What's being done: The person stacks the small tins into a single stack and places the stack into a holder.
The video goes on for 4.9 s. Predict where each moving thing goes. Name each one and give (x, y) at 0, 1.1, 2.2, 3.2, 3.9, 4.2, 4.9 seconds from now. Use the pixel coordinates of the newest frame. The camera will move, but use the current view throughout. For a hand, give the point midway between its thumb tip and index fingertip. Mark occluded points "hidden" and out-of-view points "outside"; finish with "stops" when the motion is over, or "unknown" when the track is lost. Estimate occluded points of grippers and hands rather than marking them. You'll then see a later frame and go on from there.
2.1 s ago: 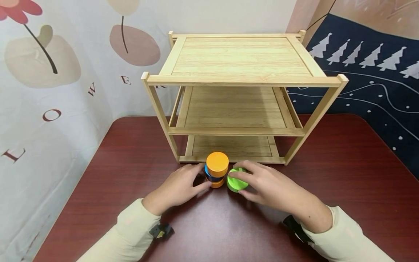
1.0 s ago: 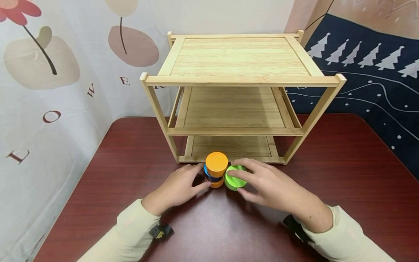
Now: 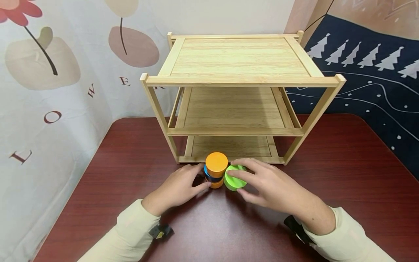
green round tin: (236, 178) (235, 177) (237, 172) (237, 164) (229, 162) (227, 161) (220, 157)
right hand: (227, 183) (228, 182) (231, 176) (228, 167) (220, 166) (219, 164) (211, 162)

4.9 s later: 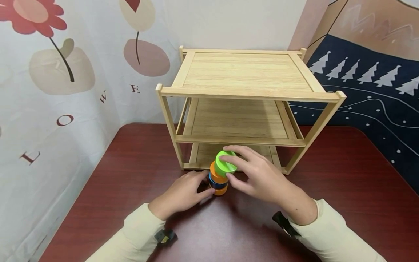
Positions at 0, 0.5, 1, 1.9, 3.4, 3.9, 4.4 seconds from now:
right hand: (218, 167) (214, 167) (211, 167) (217, 168) (233, 166) (228, 172) (227, 180)

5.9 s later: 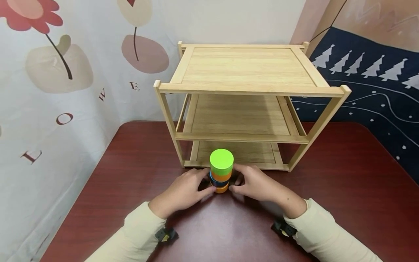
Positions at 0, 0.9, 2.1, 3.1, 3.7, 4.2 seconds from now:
left hand: (209, 182) (209, 182) (205, 165) (213, 167) (216, 166) (223, 164)
right hand: (222, 182) (215, 185) (213, 184) (213, 184) (215, 184) (219, 184)

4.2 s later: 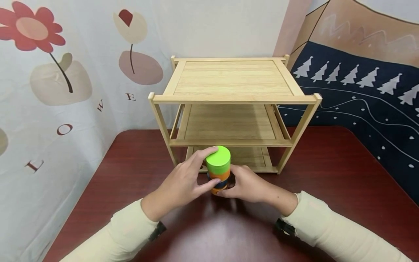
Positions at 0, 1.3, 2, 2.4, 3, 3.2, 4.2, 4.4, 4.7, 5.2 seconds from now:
green round tin: (218, 159) (219, 149) (217, 143) (219, 142) (221, 135) (222, 132) (225, 122) (226, 119) (227, 115) (229, 107)
stack of orange and blue tins: (219, 183) (225, 175) (223, 169) (224, 168) (224, 163) (224, 161) (227, 154) (228, 152) (230, 148) (232, 141)
left hand: (213, 166) (214, 156) (213, 149) (214, 148) (211, 143) (211, 141) (214, 132) (215, 130) (218, 125) (222, 120)
right hand: (211, 185) (217, 179) (217, 173) (217, 172) (216, 168) (216, 165) (219, 160) (220, 158) (222, 153) (224, 147)

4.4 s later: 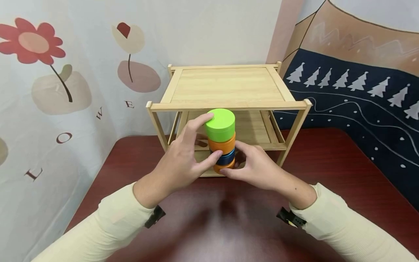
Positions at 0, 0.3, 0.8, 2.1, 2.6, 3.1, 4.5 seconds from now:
green round tin: (221, 124) (221, 120) (224, 113) (234, 70) (233, 55) (235, 42) hidden
stack of orange and blue tins: (224, 156) (225, 152) (227, 146) (236, 116) (236, 106) (236, 95) hidden
left hand: (211, 135) (212, 131) (216, 126) (226, 81) (224, 65) (228, 52) unknown
right hand: (216, 162) (218, 158) (220, 152) (226, 126) (225, 115) (226, 104) unknown

